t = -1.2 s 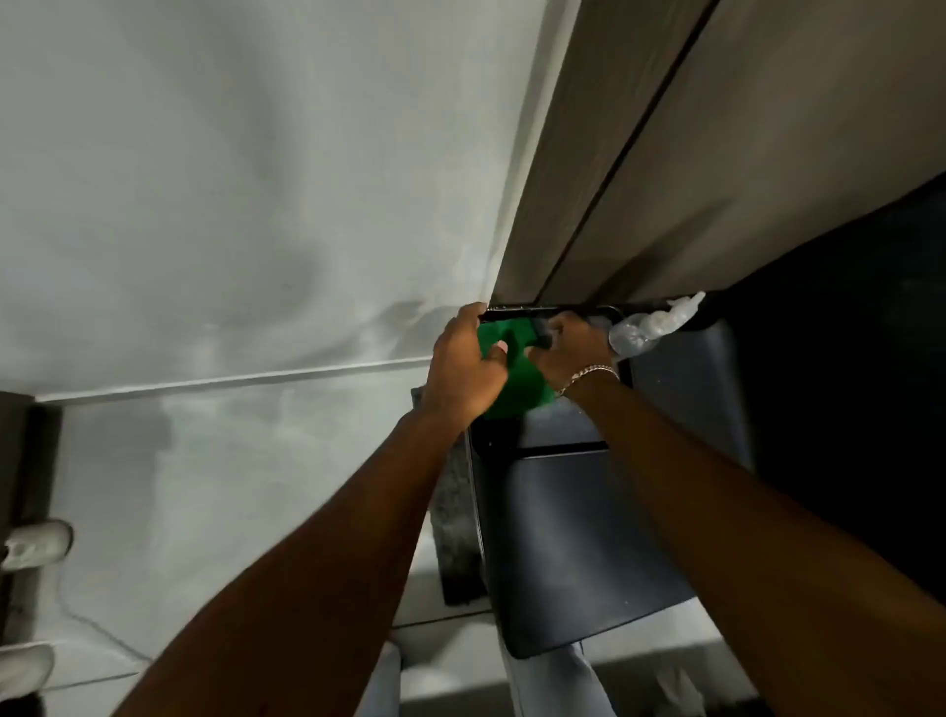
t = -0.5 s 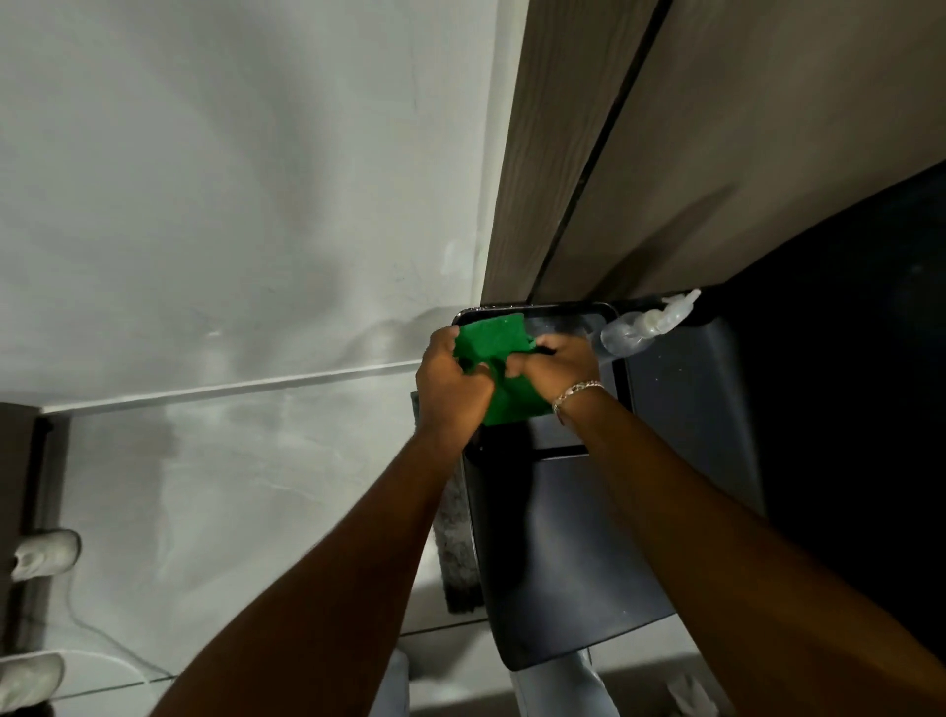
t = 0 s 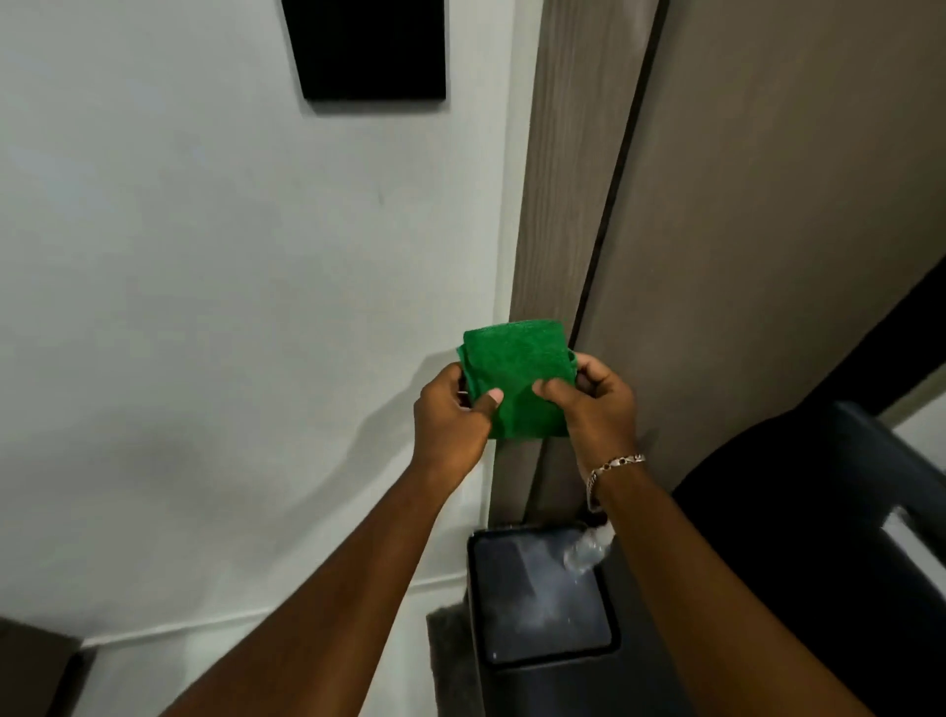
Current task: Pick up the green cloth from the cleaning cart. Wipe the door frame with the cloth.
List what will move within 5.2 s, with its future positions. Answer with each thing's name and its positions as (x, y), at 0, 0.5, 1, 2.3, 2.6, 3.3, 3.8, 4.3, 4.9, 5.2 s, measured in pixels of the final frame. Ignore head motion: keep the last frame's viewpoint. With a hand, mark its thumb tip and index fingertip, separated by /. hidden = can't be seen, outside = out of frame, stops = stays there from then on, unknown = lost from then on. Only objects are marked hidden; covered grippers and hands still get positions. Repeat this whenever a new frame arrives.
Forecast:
folded green cloth: (517, 378) (602, 142) (592, 119) outside outside outside outside outside outside outside
left hand: (496, 390)/(488, 368) (562, 162)/(551, 145) outside outside outside outside outside outside outside outside
right hand: (536, 387)/(547, 360) (634, 128)/(686, 73) (521, 124)/(599, 30) outside outside outside outside outside outside outside

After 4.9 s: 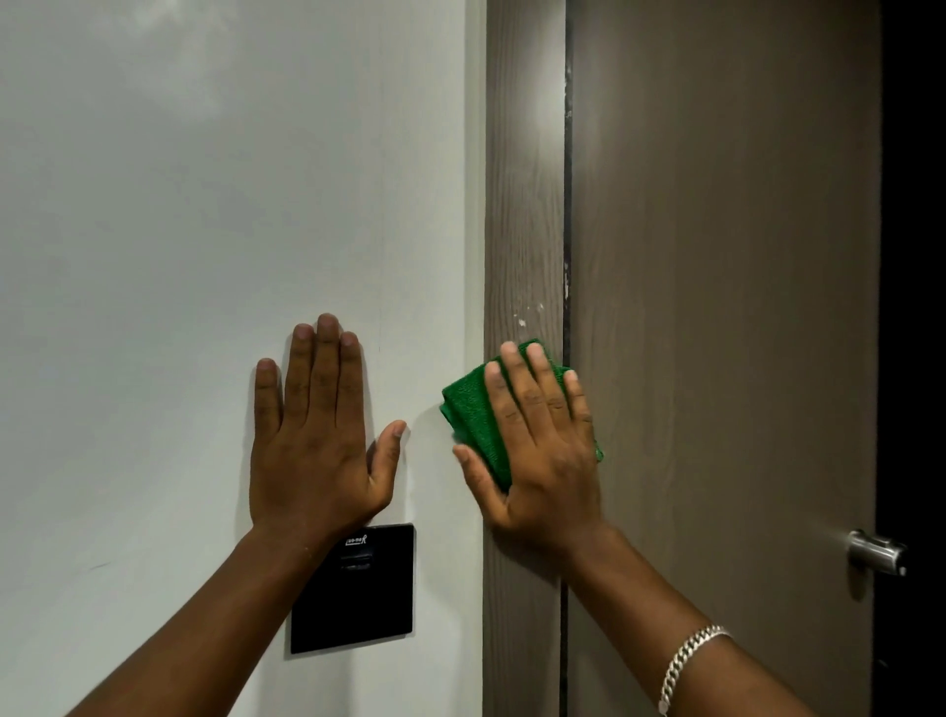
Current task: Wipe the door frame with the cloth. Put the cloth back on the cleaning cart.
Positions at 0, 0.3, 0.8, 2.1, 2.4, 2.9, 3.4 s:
folded green cloth: (519, 418) (536, 387) (522, 376) (527, 396) (539, 466) outside outside
left hand: (395, 420)/(340, 333) (393, 420)/(339, 333) (392, 422)/(340, 335) (509, 426)/(471, 386) (520, 499)/(498, 470) outside outside
right hand: (474, 422)/(516, 349) (476, 404)/(523, 327) (471, 389)/(511, 306) (535, 436)/(538, 331) (567, 506)/(592, 407) outside outside

